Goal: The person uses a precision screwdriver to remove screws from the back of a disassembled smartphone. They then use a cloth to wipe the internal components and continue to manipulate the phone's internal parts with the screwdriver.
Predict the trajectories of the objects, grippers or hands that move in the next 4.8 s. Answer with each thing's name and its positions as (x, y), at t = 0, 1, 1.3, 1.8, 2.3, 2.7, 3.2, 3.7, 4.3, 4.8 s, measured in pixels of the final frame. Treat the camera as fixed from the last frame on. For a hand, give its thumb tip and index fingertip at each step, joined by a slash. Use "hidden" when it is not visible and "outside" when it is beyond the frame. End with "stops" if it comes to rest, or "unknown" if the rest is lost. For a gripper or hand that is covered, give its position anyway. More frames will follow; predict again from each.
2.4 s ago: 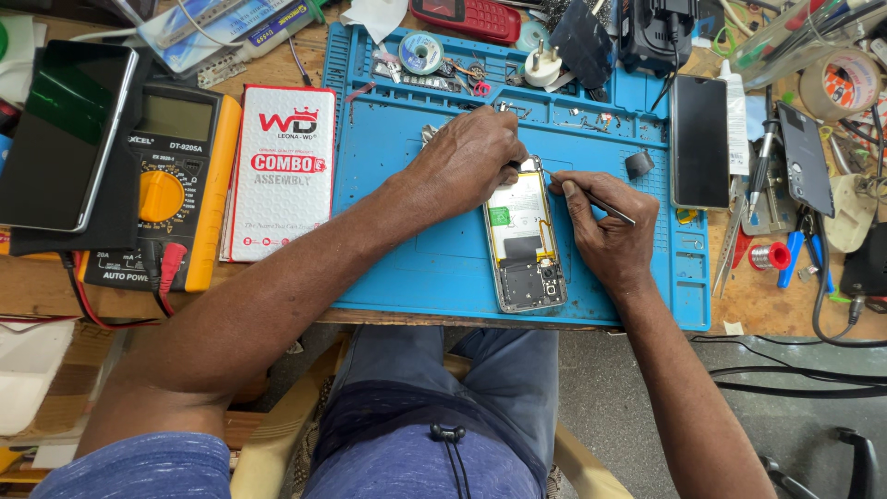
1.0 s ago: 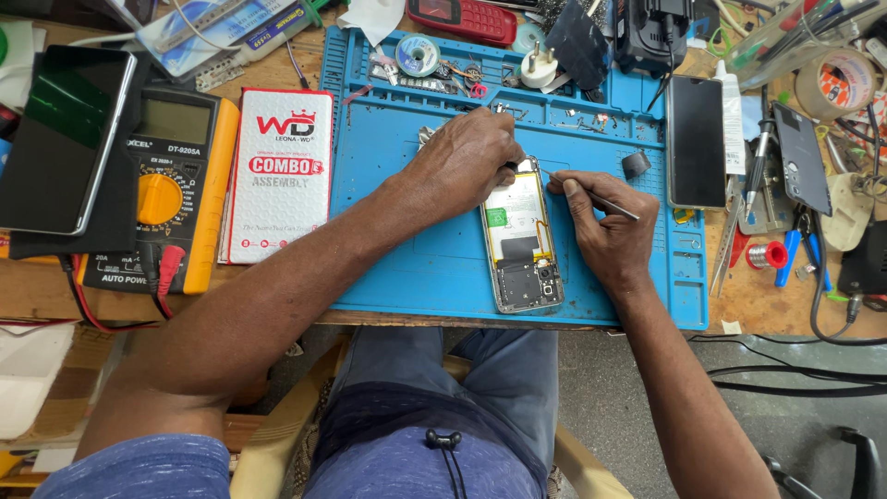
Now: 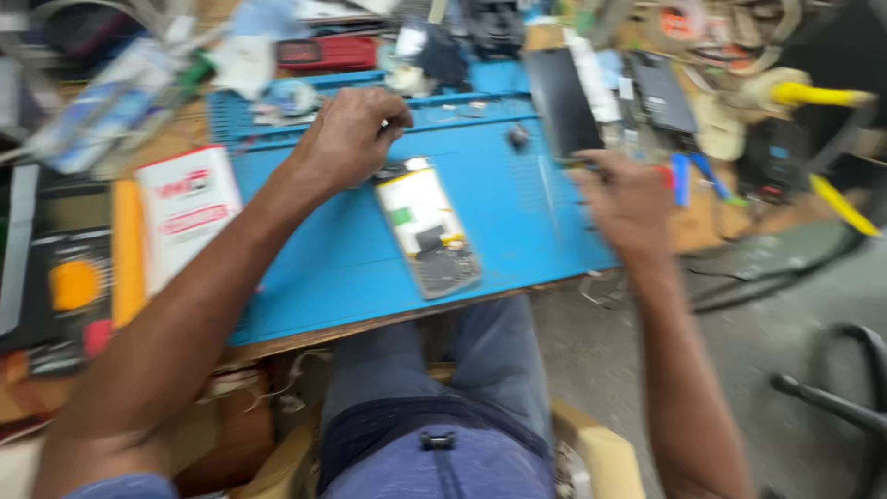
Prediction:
opened smartphone: (425, 229) (425, 215) (426, 214) (430, 211) (433, 212) (434, 219) (432, 216) (436, 211) (434, 217) (432, 218)
thin metal pry tool: (585, 187) (549, 181) stops
small crumpled white cloth: hidden (452, 168) (440, 146) (444, 142) (448, 141) (438, 139) (430, 143) (490, 168) (488, 178) (469, 187)
left hand: (400, 127)/(406, 122) (416, 227)/(401, 168) (417, 227)/(399, 171) (418, 226)/(402, 169) (418, 224)/(408, 161) (421, 224)/(403, 164) (421, 225)/(402, 159) (413, 142)/(423, 128) (427, 140)/(421, 136) (418, 189)/(402, 158)
right hand: (573, 167)/(576, 148) (435, 174)/(440, 164) (421, 146)/(430, 143) (427, 147)/(440, 142) (425, 138)/(434, 134) (427, 124)/(423, 118) (420, 141)/(421, 137) (481, 163)/(480, 161) (478, 174)/(477, 166) (451, 190)/(458, 181)

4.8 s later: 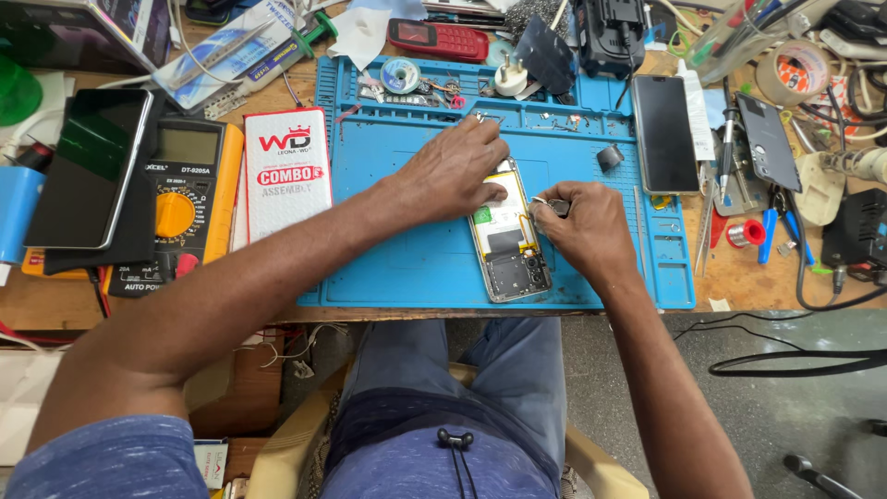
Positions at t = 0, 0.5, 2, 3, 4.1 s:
small crumpled white cloth: (545, 205) (539, 189) (541, 186) (539, 187) (548, 247)
right hand: (536, 207)/(543, 199) (526, 192)/(535, 187) (525, 185)/(536, 177) (533, 195)/(544, 189) (542, 251)/(554, 247)

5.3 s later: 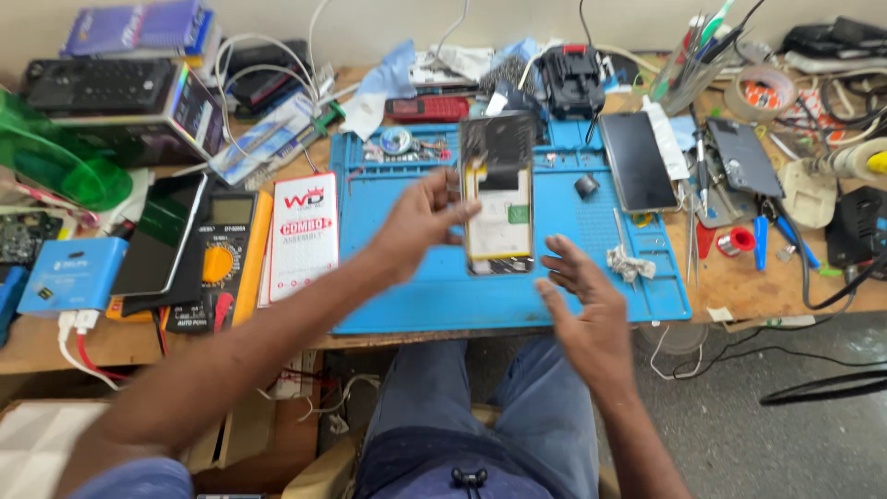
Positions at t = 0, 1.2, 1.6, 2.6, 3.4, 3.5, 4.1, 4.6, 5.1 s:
opened smartphone: (498, 194) (480, 230) (480, 230) (478, 221) stops
black precision screwdriver: (703, 177) (716, 130) (695, 95) (481, 155) (454, 158) stops
left hand: (481, 201)/(482, 187) (415, 256)/(412, 213) (395, 277)/(381, 200) (431, 253)/(419, 182) (462, 171)/(468, 112) (468, 182)/(468, 122) (473, 185)/(468, 133) (472, 171)/(474, 136) (472, 188)/(464, 155)
right hand: (537, 284)/(560, 235) (714, 138)/(716, 148) (700, 115)/(724, 78) (471, 181)/(502, 118) (449, 155)/(448, 114) (455, 152)/(451, 109) (455, 160)/(452, 112) (456, 165)/(450, 114) (459, 168)/(449, 114)

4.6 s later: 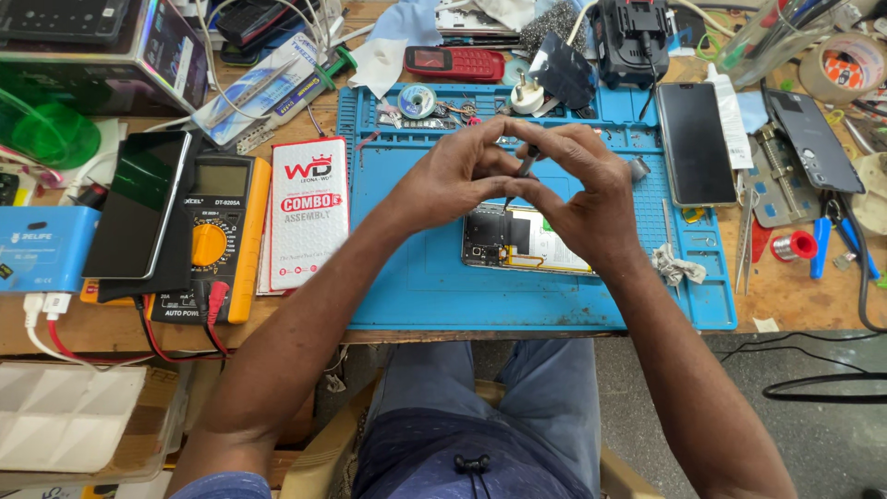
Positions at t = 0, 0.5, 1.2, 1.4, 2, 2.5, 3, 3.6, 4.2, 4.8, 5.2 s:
black precision screwdriver: (524, 168) (520, 170) (564, 155) (605, 147) (539, 170) (504, 168) (483, 166) (497, 160) (503, 165) (509, 181) (491, 170)
left hand: (533, 187)/(537, 146) (525, 201)/(519, 164) (505, 205)/(504, 194) (497, 176)/(496, 173) (478, 222)/(480, 194) (470, 222)/(469, 204) (489, 183)/(510, 121) (506, 195)/(513, 140) (504, 194)/(506, 177) (509, 198)/(515, 172) (498, 203)/(505, 187)
right hand: (515, 180)/(520, 124) (517, 182)/(517, 123) (540, 178)/(610, 89) (577, 158)/(679, 89) (531, 176)/(560, 124) (498, 172)/(516, 117) (483, 189)/(484, 126) (508, 169)/(507, 117) (594, 167)/(638, 100) (767, 167)/(843, 116) (868, 152)/outside

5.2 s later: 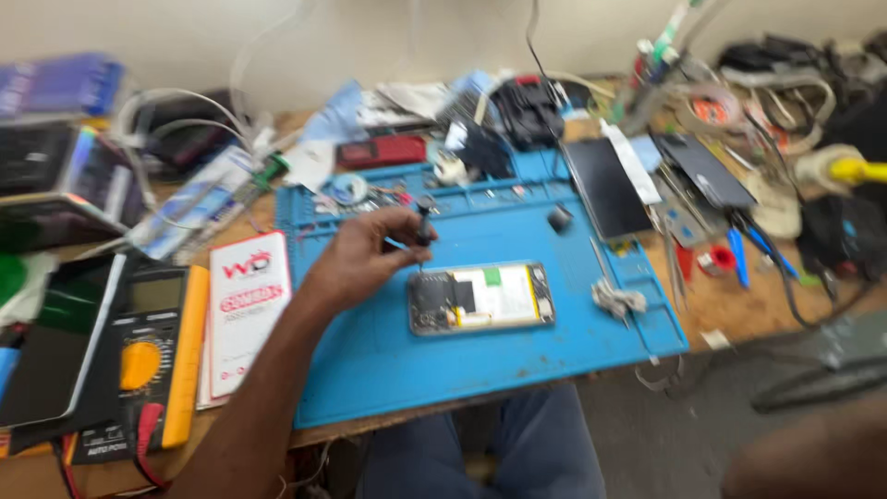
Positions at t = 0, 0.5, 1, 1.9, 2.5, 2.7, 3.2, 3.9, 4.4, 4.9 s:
black precision screwdriver: (423, 231) (428, 229) (425, 233) (426, 226) (430, 225) (430, 225) (423, 229) (440, 216) (475, 197) (484, 200)
left hand: (436, 259)/(439, 243) (438, 252)/(421, 242) (423, 251)/(417, 202) (412, 249)/(413, 237) (410, 259)/(413, 252) (412, 258)/(414, 251) (413, 256)/(414, 251) (413, 261)/(413, 256) (419, 263)/(414, 261) (418, 269)/(414, 260)
right hand: (710, 152)/(764, 90) (459, 225)/(462, 171) (413, 245)/(398, 195) (428, 246)/(421, 178) (429, 245)/(428, 181) (429, 243)/(427, 181) (429, 246)/(419, 185) (434, 235)/(449, 174) (462, 214)/(504, 162) (469, 216)/(515, 163)

